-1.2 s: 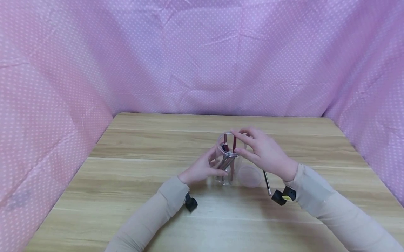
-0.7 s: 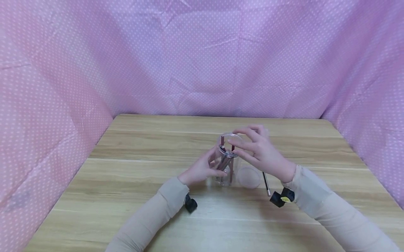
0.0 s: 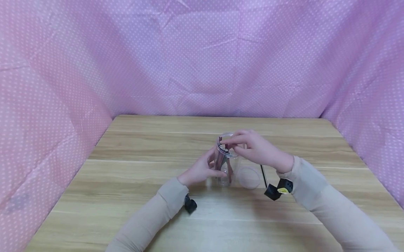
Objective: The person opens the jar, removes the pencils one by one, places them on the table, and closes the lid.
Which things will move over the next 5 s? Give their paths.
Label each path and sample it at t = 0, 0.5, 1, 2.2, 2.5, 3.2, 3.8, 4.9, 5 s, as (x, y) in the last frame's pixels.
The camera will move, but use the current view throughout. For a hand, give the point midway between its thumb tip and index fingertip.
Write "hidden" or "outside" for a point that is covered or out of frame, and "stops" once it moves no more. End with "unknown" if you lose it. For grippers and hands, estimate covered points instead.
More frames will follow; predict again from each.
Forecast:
red striped pencil: hidden hidden (223, 155) (245, 124) (248, 125) (264, 119) (266, 145) (270, 164) (270, 164)
right hand: (225, 145) (224, 149) (221, 144) (258, 97) (267, 99) (283, 100) (273, 121) (263, 141) (262, 141)

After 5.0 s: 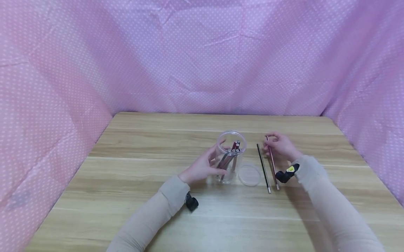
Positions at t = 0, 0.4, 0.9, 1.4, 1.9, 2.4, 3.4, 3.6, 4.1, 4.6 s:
right hand: (265, 140) (264, 142) (262, 144) (260, 146) (260, 146) (262, 146) (248, 141) (246, 138) (246, 138) (241, 148)

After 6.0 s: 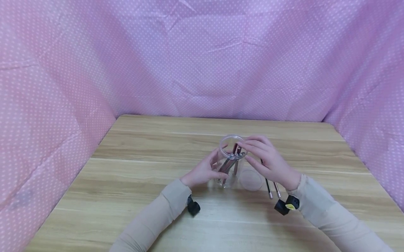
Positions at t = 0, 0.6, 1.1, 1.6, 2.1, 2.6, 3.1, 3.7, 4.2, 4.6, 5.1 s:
dark blue striped pencil: hidden (237, 162) (235, 160) (234, 160) (232, 160) (229, 160) (230, 147) (242, 130) (249, 123) (254, 121) (267, 115)
right hand: (242, 151) (238, 147) (235, 145) (234, 145) (233, 145) (230, 143) (234, 131) (256, 108) (268, 100) (278, 96) (287, 91)

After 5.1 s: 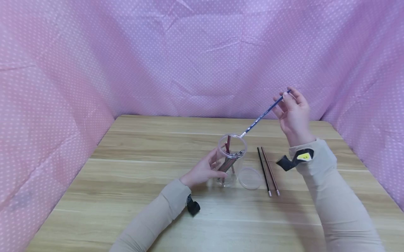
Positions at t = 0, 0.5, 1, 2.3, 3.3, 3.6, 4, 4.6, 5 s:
dark blue striped pencil: (265, 113) (269, 142) (276, 162) (276, 168) (273, 168) (273, 169) (275, 174) stops
right hand: (284, 89) (272, 113) (269, 133) (268, 147) (264, 149) (264, 148) (267, 143) (251, 140) (241, 136)

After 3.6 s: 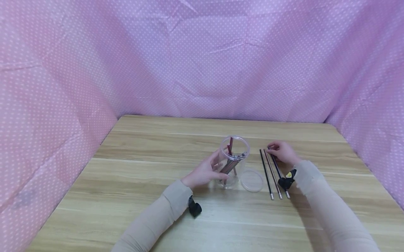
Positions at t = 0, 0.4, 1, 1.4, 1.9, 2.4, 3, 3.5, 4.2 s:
right hand: (267, 150) (270, 145) (255, 142) (244, 138) (232, 147) (228, 154) (227, 155) (227, 154) (232, 152)

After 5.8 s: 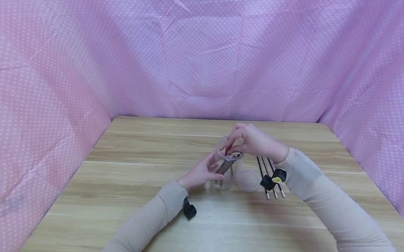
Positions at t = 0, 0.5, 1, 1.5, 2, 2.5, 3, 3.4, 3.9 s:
red striped pencil: (226, 162) (226, 161) (230, 154) (237, 139) (247, 128) (253, 132) (262, 128) (265, 137) (276, 164)
right hand: (227, 150) (226, 151) (225, 136) (235, 114) (255, 98) (270, 97) (278, 101) (274, 110) (267, 136)

